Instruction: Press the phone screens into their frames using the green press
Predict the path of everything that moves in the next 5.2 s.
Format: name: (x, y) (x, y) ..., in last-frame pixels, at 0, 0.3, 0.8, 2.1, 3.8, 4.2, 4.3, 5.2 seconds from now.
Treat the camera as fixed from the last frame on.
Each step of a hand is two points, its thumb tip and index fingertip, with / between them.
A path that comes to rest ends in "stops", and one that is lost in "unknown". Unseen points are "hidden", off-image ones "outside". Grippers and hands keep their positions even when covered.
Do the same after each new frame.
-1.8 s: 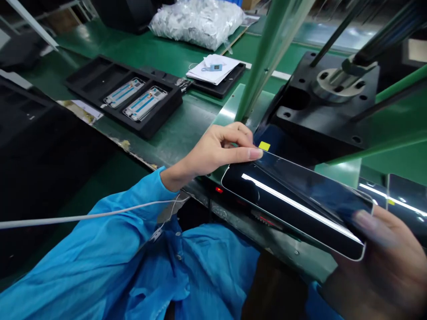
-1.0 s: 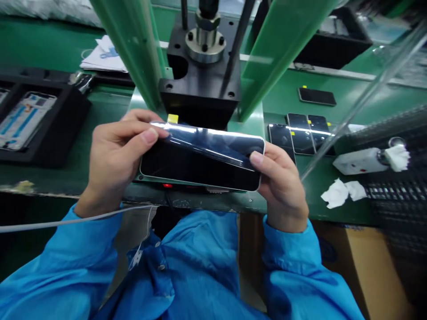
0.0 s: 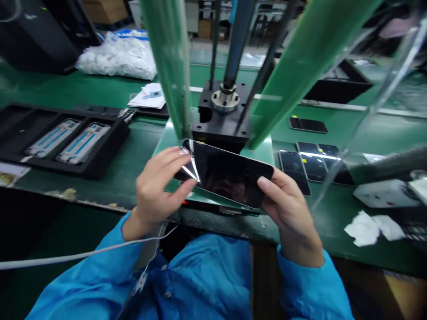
black phone screen with frame: (225, 175) (219, 174) (218, 175) outside hidden hidden hidden hidden
black phone screen with frame: (308, 125) (308, 125) (308, 125) hidden (364, 140) (356, 146) (352, 149) (333, 165)
left hand: (200, 184)/(201, 163) (190, 176)/(191, 155) (189, 177)/(192, 159) outside unknown
right hand: (257, 178)/(249, 173) (272, 171)/(256, 182) (274, 178)/(256, 186) unknown

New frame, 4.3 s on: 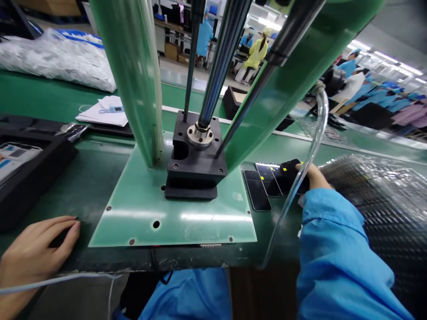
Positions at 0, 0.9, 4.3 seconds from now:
black phone screen with frame: (257, 189) hidden (249, 246)
black phone screen with frame: (293, 169) (285, 183) (285, 183)

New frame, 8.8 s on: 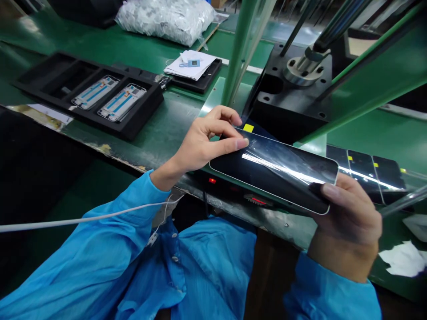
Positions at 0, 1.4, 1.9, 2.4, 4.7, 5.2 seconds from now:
black phone screen with frame: (274, 172) hidden (44, 70) (49, 65) hidden hidden
right hand: (322, 183)/(309, 180) (297, 192)/(285, 174) unknown

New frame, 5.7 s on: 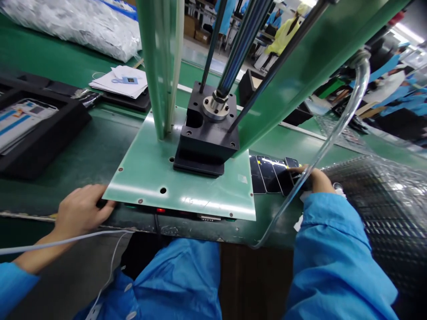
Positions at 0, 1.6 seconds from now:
black phone screen with frame: (298, 176) (273, 155)
right hand: (292, 152)/(296, 155) (287, 159)/(267, 152)

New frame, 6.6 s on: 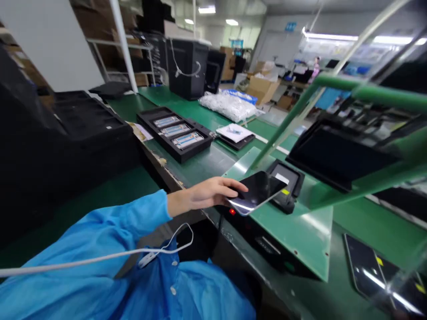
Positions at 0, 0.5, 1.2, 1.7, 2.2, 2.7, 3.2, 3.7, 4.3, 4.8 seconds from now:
black phone screen with frame: (257, 192) (204, 177) (233, 167) (223, 155) (269, 203) (271, 213) (270, 213) (269, 211) (278, 209) (285, 217)
black phone screen with frame: hidden (289, 194) (280, 183) (280, 183) hidden hidden hidden hidden hidden hidden
left hand: (239, 200)/(247, 193) (193, 197)/(200, 196) (215, 198)/(226, 173) (219, 197)/(226, 164) (252, 204)/(252, 166) (252, 194)/(258, 188) (248, 193)/(250, 200) (249, 193)/(251, 200) (246, 208)/(262, 212) (275, 186)/(267, 187)

